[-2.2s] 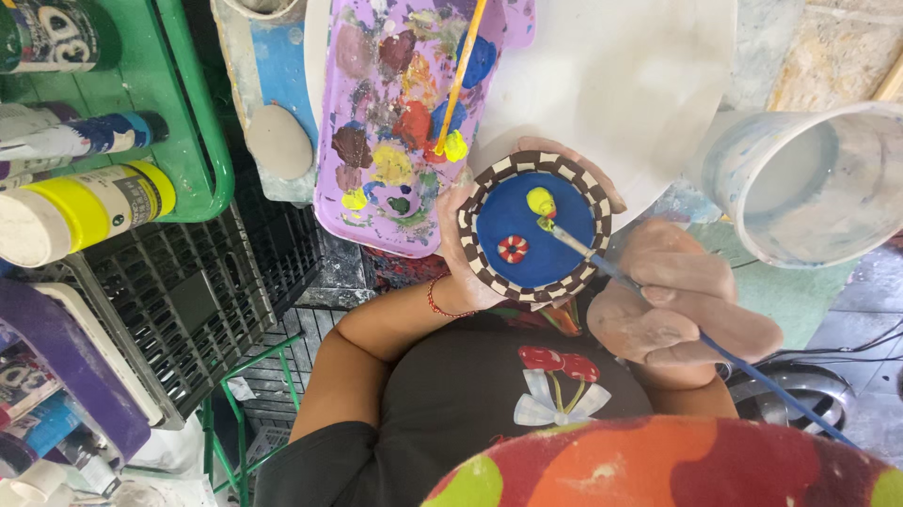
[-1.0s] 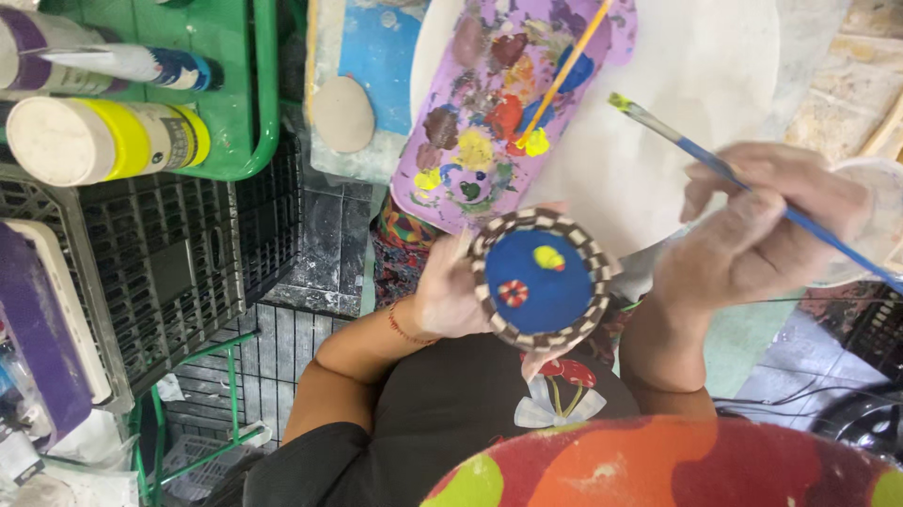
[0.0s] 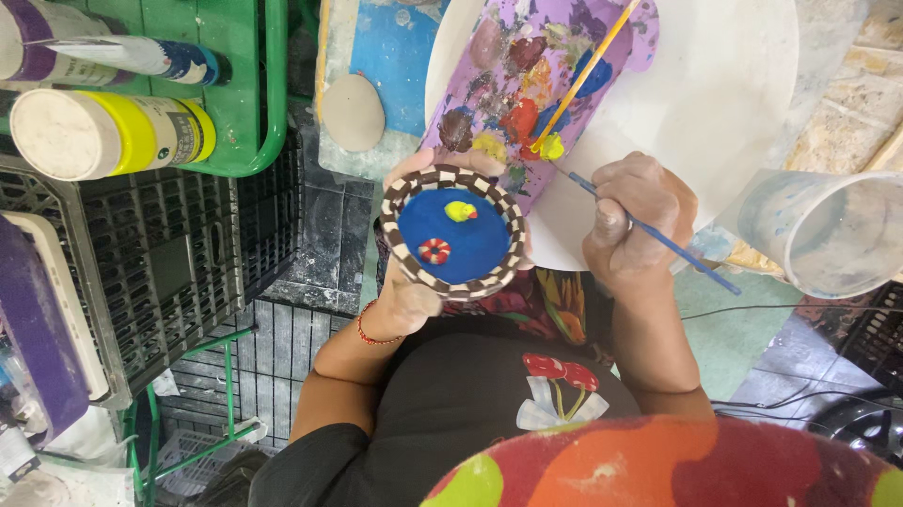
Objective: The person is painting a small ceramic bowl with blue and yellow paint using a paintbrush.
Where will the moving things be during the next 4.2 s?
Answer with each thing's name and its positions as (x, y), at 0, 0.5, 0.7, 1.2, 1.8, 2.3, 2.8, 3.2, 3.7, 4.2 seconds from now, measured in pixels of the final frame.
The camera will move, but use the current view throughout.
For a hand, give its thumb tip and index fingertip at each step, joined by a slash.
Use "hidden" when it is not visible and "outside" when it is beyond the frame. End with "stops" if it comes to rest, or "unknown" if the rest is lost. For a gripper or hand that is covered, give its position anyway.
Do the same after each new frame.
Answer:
small blue ceramic bowl with checkered rim: (453, 234) (559, 281) (598, 276) (621, 269) (624, 265) stops
blue-handled paintbrush: (642, 225) (768, 292) (771, 382) (700, 352) (692, 340) (732, 355) (713, 345) (711, 344) (708, 335) (704, 341)
left hand: (441, 302)/(429, 149) (551, 381)/(584, 260) (591, 364)/(623, 231) (616, 354)/(623, 208) (620, 351)/(626, 202) stops
right hand: (592, 193)/(613, 181) (762, 289)/(823, 303) (771, 364)/(849, 437) (682, 350)/(733, 354) (649, 314)/(702, 343) (761, 371)/(804, 360) (725, 356)/(769, 332) (715, 363)/(747, 334) (697, 326)/(742, 337) (729, 371)/(748, 335)

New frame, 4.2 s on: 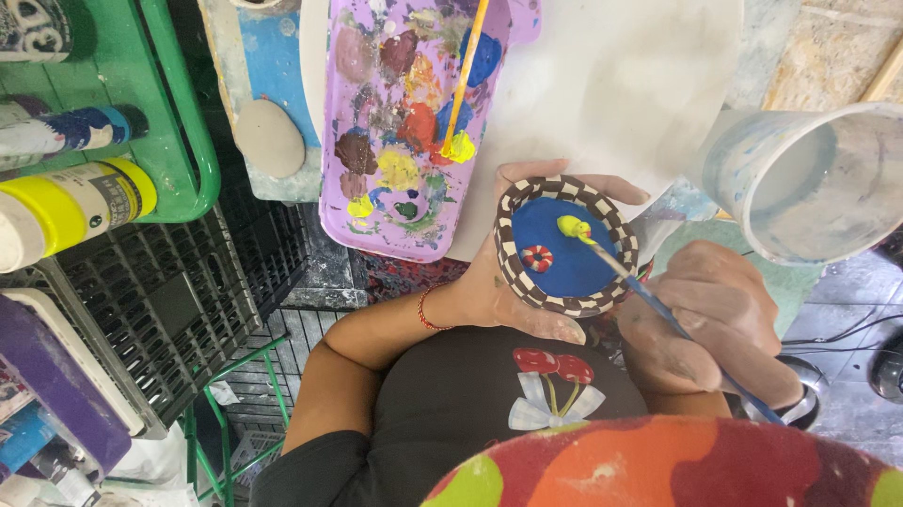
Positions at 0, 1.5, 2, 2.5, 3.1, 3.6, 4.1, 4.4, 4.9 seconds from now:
right hand: (695, 359)/(726, 308) (674, 336)/(725, 318) (668, 343)/(709, 317) (694, 342)/(731, 310) (654, 298)/(688, 318) (665, 339)/(699, 301) (684, 377)/(715, 323) (691, 320)/(724, 316) (700, 297)/(704, 317)

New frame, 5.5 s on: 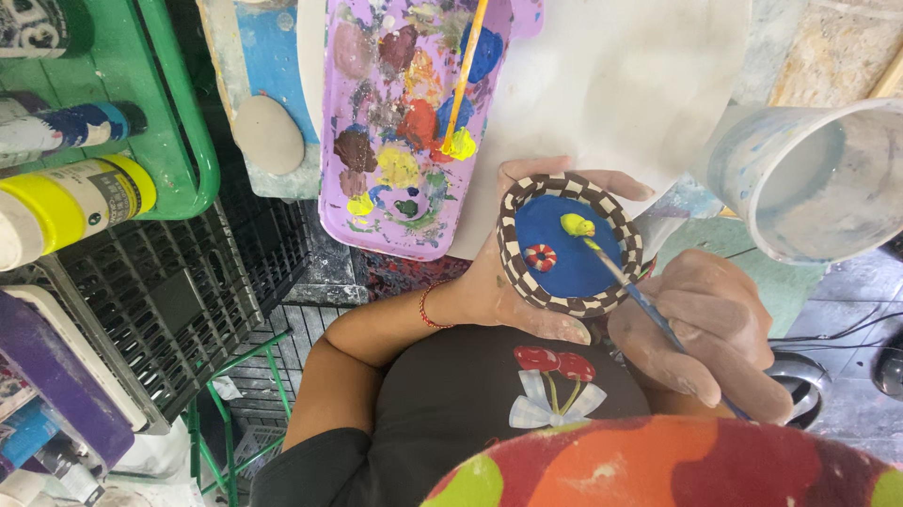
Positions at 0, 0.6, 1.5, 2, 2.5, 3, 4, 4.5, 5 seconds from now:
blue-handled paintbrush: (660, 323) (691, 326) (659, 321) stops
right hand: (656, 317)/(692, 320) (715, 303)/(715, 302) (625, 286)/(682, 317) (635, 269)/(683, 309) (634, 273)/(686, 310) (625, 276)/(685, 313) (629, 296)/(683, 318) (629, 285)/(686, 320) (624, 279)/(690, 321)

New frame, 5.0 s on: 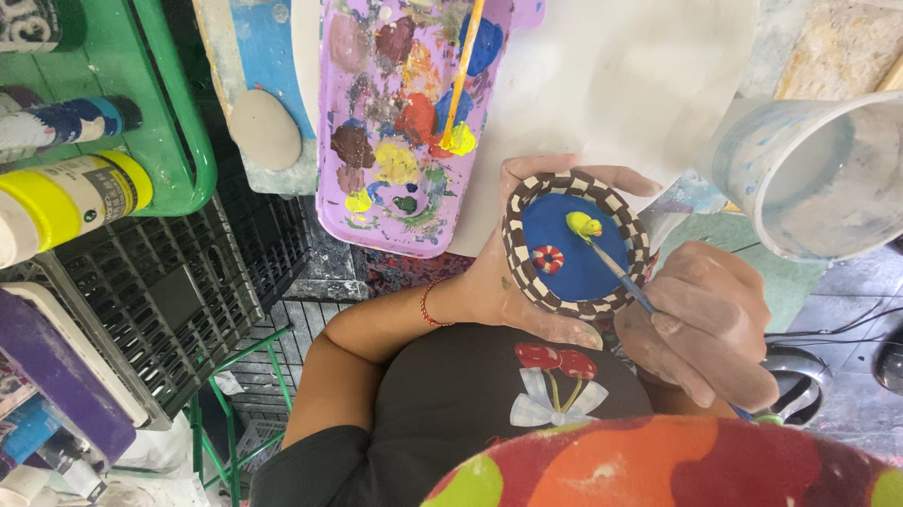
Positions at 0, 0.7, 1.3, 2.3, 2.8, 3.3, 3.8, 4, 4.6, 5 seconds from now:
small blue ceramic bowl with checkered rim: (576, 244) (577, 241) (574, 242) (535, 302) (392, 274) (396, 262) (556, 244) (563, 244) stops
blue-handled paintbrush: (659, 317) (678, 325) (676, 319) (713, 212) (574, 81) (599, 101) (769, 366) (739, 354) (680, 333) (682, 340)
left hand: (584, 347)/(567, 170) (582, 344)/(573, 162) (579, 339)/(570, 169) (530, 397)/(541, 228) (457, 340)/(346, 192) (471, 350)/(340, 195) (541, 341)/(577, 212) (555, 336)/(555, 181) (562, 341)/(570, 203) (566, 344)/(558, 175)
right hand: (627, 279)/(694, 323) (708, 369)/(737, 348) (664, 290)/(715, 328) (762, 237)/(790, 204) (512, 81)/(541, 93) (546, 93)/(569, 95) (801, 314)/(830, 429) (752, 311)/(830, 385) (635, 301)/(723, 345) (653, 318)/(708, 343)

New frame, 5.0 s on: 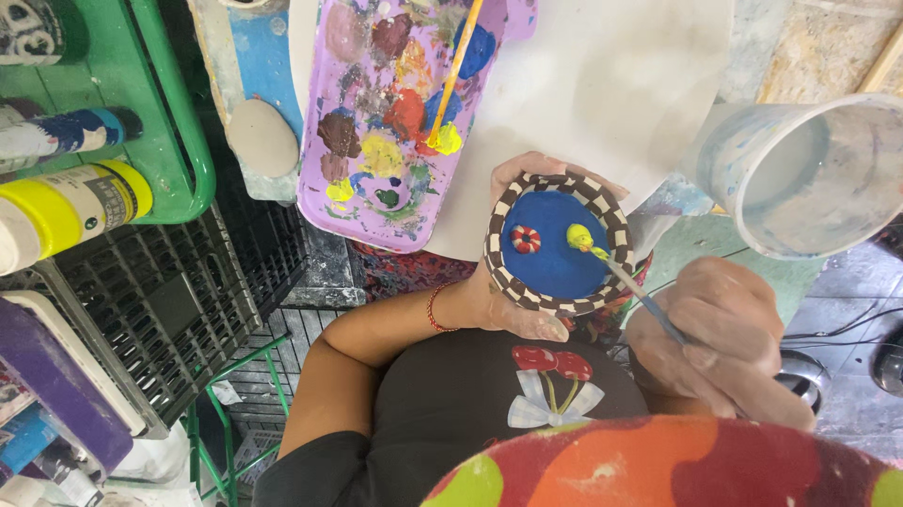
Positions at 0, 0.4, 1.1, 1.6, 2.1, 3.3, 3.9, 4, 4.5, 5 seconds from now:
blue-handled paintbrush: (677, 335) (666, 348) (652, 345) (647, 337) (646, 338) (673, 328) (674, 335) (675, 328) (658, 335) (658, 332)
left hand: (564, 341)/(552, 175) (574, 349)/(546, 178) (588, 355)/(547, 185) (597, 356)/(551, 188) (603, 356)/(553, 188) (575, 351)/(557, 168) (561, 343)/(558, 167) stops
right hand: (648, 314)/(703, 337) (613, 309)/(661, 334) (605, 326)/(646, 332) (605, 319)/(644, 328) (602, 315)/(653, 326) (688, 331)/(738, 345) (694, 351)/(727, 347) (680, 324)/(722, 342) (648, 331)/(715, 341) (608, 312)/(662, 330)

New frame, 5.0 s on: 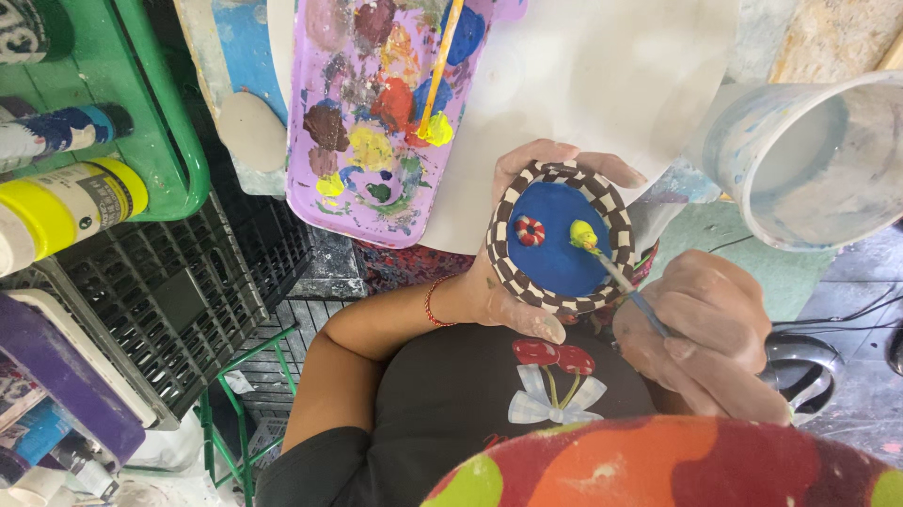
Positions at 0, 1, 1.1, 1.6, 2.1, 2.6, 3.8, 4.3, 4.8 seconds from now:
small blue ceramic bowl with checkered rim: (562, 237) (464, 266) (459, 258) (464, 254) (488, 247) (487, 248) (557, 225) (561, 233) (562, 235)
blue-handled paintbrush: (662, 328) (663, 183) (663, 154) (571, 55) (531, 119) (545, 129) (750, 295) (738, 346) (711, 341)
left hand: (557, 341)/(558, 154) (463, 318)/(460, 172) (458, 318)/(453, 184) (457, 322)/(463, 203) (472, 317)/(510, 226) (477, 321)/(512, 224) (482, 183)/(579, 177) (502, 308)/(562, 145) (504, 301)/(564, 145)
right hand: (609, 307)/(665, 327) (695, 218)/(719, 195) (636, 159)/(661, 142) (514, 50)/(541, 67) (483, 96)/(489, 98) (492, 106)/(504, 95) (786, 265)/(821, 305) (791, 338)/(786, 363) (754, 348)/(751, 348)

